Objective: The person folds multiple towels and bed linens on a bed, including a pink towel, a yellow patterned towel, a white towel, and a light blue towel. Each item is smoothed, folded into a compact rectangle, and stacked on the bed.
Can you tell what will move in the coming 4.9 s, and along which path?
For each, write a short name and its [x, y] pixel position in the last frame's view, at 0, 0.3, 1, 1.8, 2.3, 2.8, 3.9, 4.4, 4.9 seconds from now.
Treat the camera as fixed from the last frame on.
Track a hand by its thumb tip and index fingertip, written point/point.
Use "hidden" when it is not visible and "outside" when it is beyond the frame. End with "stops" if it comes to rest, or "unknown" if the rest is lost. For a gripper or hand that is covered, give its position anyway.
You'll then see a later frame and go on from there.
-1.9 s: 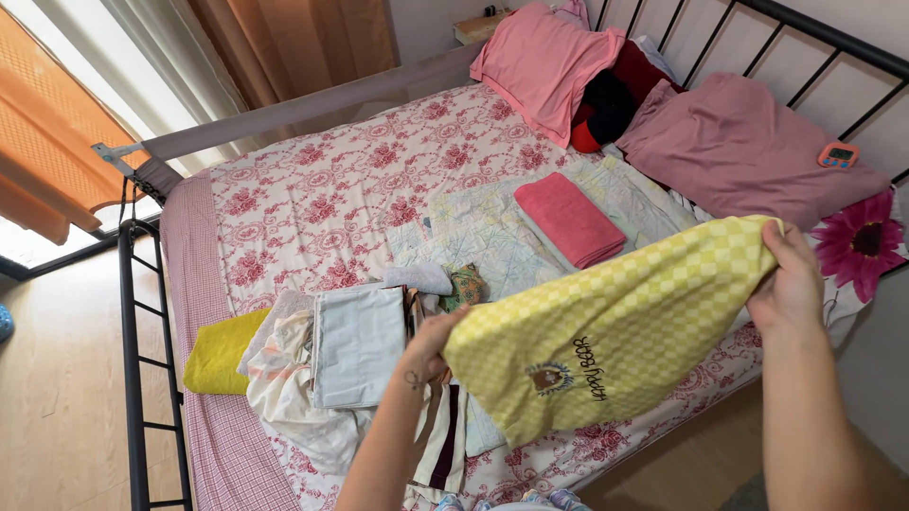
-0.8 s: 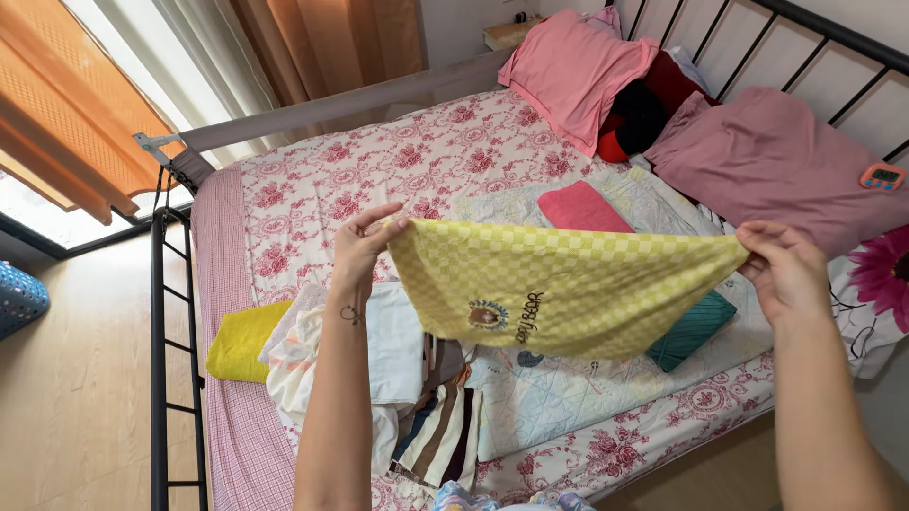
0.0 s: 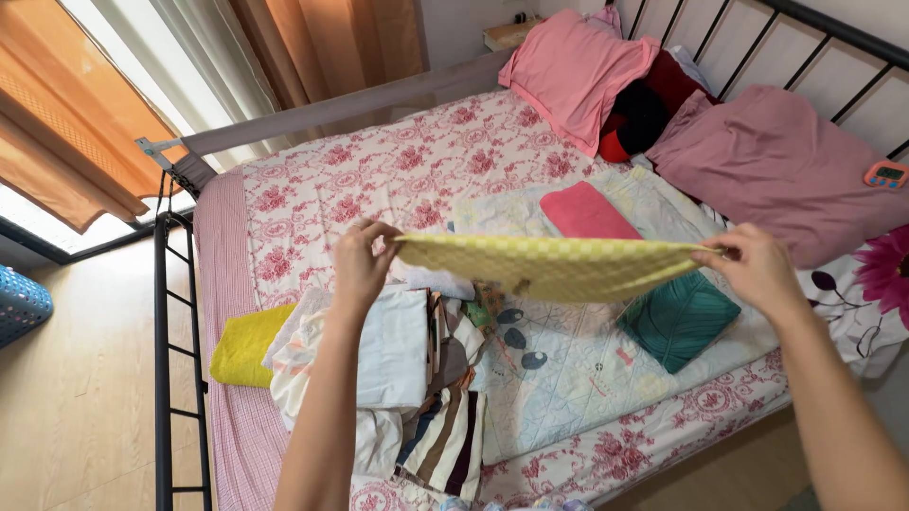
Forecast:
yellow checkered bear pillowcase: [554, 265] [573, 275] [559, 260] [417, 379] [428, 368] [511, 359] [550, 301] [533, 364] [576, 345]
left hand: [398, 234]/[395, 227] [372, 211]/[366, 204] [354, 194]/[348, 191] [365, 268]/[360, 270] [405, 328]/[378, 293] [442, 346]/[447, 291] [492, 314]/[480, 277] [550, 299]/[547, 236] [546, 321]/[542, 305]
right hand: [698, 257]/[704, 244] [778, 201]/[780, 201] [771, 203]/[768, 205] [454, 499]/[459, 488] [461, 435]/[465, 435] [572, 303]/[566, 300] [631, 256]/[628, 229] [556, 292]/[559, 236] [556, 271]/[572, 252]

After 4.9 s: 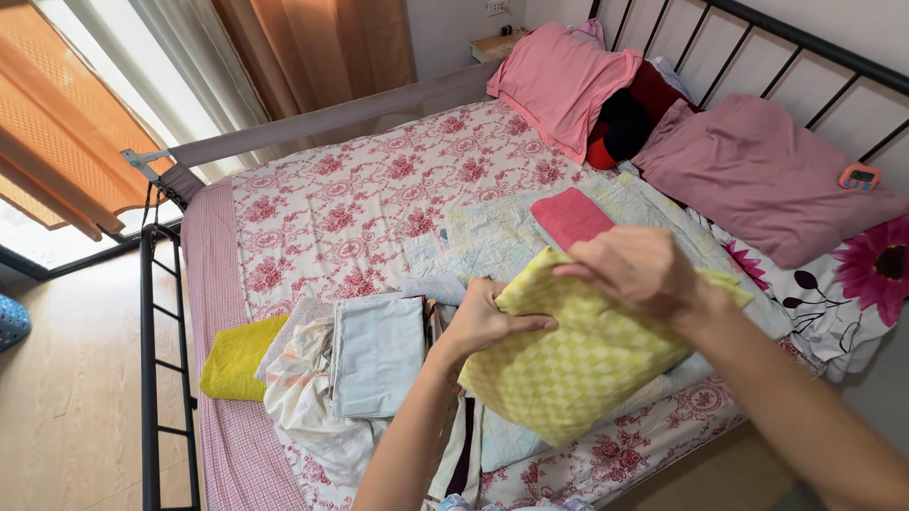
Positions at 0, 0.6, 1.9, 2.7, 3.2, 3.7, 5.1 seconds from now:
yellow checkered bear pillowcase: [582, 348] [631, 285] [514, 338] [403, 321] [397, 328] [395, 308] [426, 311]
left hand: [550, 325]/[545, 310] [481, 334]/[468, 327] [425, 300]/[500, 287] [367, 350]/[367, 330] [360, 336]/[364, 331] [357, 313]/[354, 323] [376, 287]/[401, 290]
right hand: [560, 275]/[576, 255] [673, 165]/[693, 157] [554, 269]/[529, 274] [456, 333]/[447, 325] [444, 336]/[446, 332] [423, 298]/[432, 294] [485, 283]/[492, 261]

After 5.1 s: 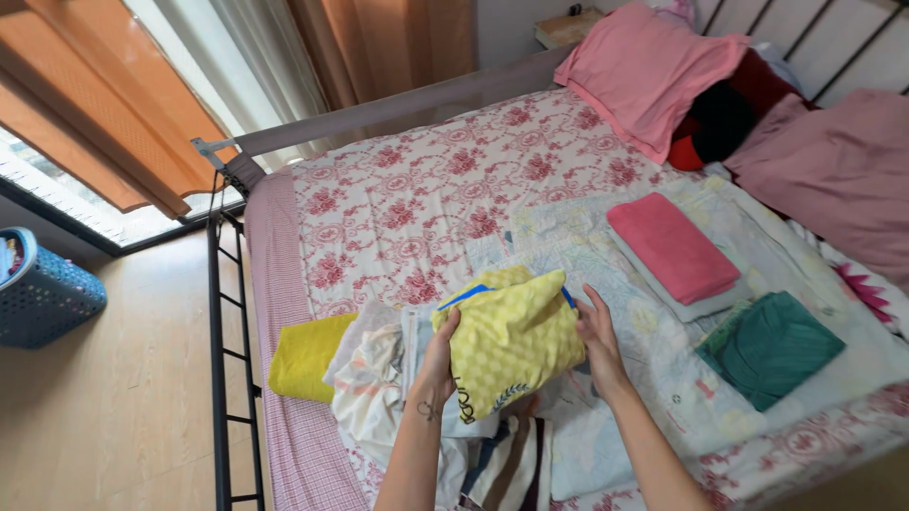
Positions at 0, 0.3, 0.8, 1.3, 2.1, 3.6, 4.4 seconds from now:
yellow checkered bear pillowcase: [511, 341] [586, 360] [696, 350] [748, 397] [763, 404] [732, 375] [738, 374]
left hand: [459, 311]/[483, 314] [536, 323]/[560, 328] [789, 437]/[769, 366] [724, 372]/[693, 352] [733, 357]/[743, 365] [728, 298]/[703, 323] [748, 304]/[720, 319]
right hand: [582, 317]/[585, 289] [645, 304]/[646, 305] [758, 320]/[709, 322] [797, 340]/[759, 326] [836, 376]/[820, 373] [794, 370]/[803, 318] [822, 361]/[814, 310]

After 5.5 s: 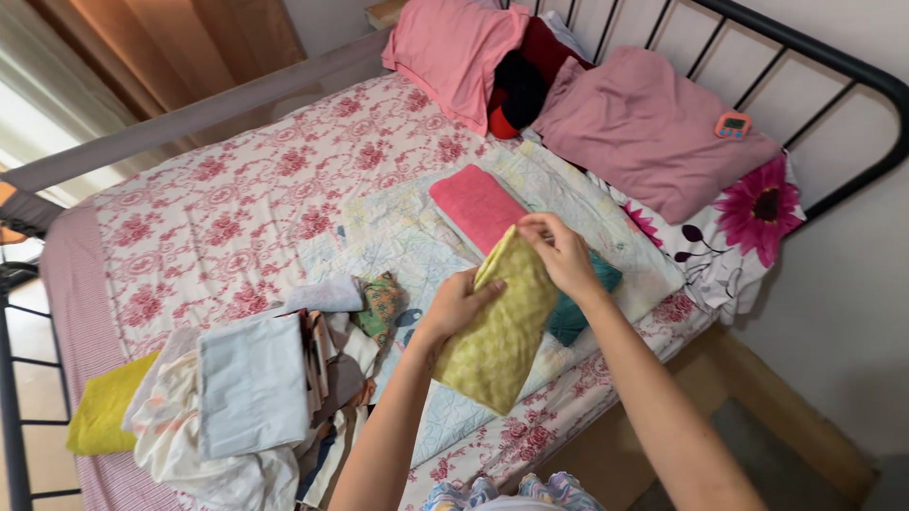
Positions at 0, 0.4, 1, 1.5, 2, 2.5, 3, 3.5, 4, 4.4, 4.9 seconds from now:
yellow checkered bear pillowcase: [497, 324] [515, 298] [542, 321] [572, 286] [577, 280] stops
light blue cloth: [253, 385] [253, 385] [253, 385] [253, 385] [253, 385] [253, 385] [253, 385] [267, 373] [261, 363] [244, 334] [267, 358]
left hand: [503, 287]/[501, 282] [492, 257]/[495, 264] [508, 307]/[495, 288] [520, 318]/[503, 303] [528, 324]/[508, 311] [499, 341]/[479, 331] [348, 384]/[350, 372] [250, 427]/[219, 430] [264, 393]/[257, 384] [230, 379]/[211, 366] [246, 418]/[214, 417]
right hand: [526, 237]/[531, 231] [562, 303]/[546, 302] [574, 322]/[568, 324] [591, 290]/[594, 292] [564, 315]/[575, 316] [505, 319]/[503, 317] [339, 383]/[336, 378] [312, 404]/[315, 398] [293, 415]/[304, 385] [278, 409]/[277, 357] [326, 424]/[323, 393]

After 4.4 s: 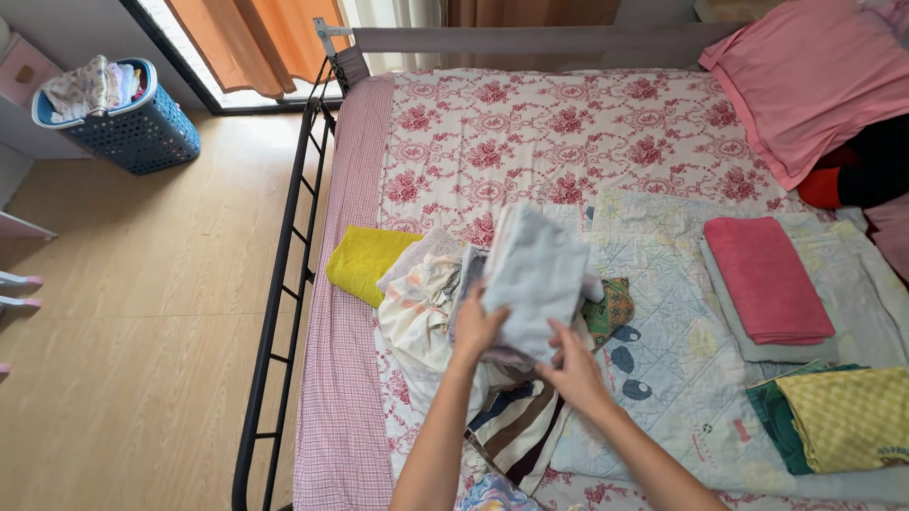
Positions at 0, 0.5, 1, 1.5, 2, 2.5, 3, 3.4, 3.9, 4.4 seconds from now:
light blue cloth: [534, 281] [507, 301] [516, 299] [558, 321] [672, 379] [691, 352] [690, 371] [679, 372] [627, 382] [875, 160]
left hand: [510, 315]/[490, 290] [470, 339]/[447, 321] [535, 330]/[525, 331] [610, 346]/[596, 346] [505, 316]/[496, 299] [697, 363]/[690, 312] [695, 401]/[695, 338] [653, 381]/[658, 336] [497, 403]/[497, 387] [607, 113]/[632, 53]
right hand: [538, 367]/[554, 320] [556, 401]/[556, 368] [557, 365]/[561, 340] [643, 325]/[640, 317] outside [694, 375]/[698, 341] [688, 383]/[681, 367] [703, 359]/[695, 359] [760, 439]/[749, 412] outside

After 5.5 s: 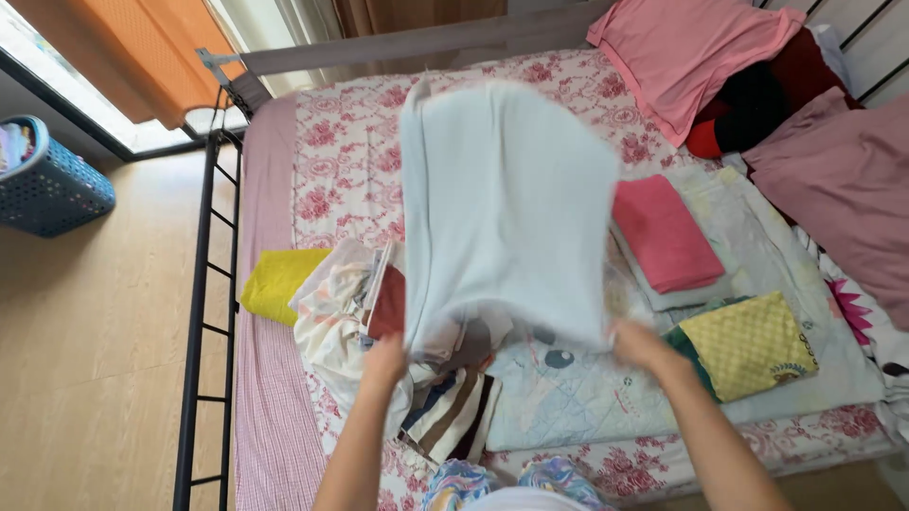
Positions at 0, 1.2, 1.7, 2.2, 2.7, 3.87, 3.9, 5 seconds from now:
light blue cloth: [506, 213] [483, 327] [456, 302] [466, 314] [465, 305] [481, 341] [481, 344] [482, 325]
left hand: [404, 345]/[400, 336] [336, 289]/[306, 271] [312, 274]/[318, 263] [480, 307]/[481, 244] [508, 327]/[506, 244] [448, 372]/[460, 371] [449, 376]/[463, 377] [506, 351]/[514, 340]
right hand: [614, 347]/[604, 336] [590, 411]/[582, 413] [610, 392]/[593, 390] [530, 323]/[518, 314] [528, 320]/[521, 294] [530, 337]/[523, 333] [527, 343]/[521, 339] [517, 347]/[507, 335]

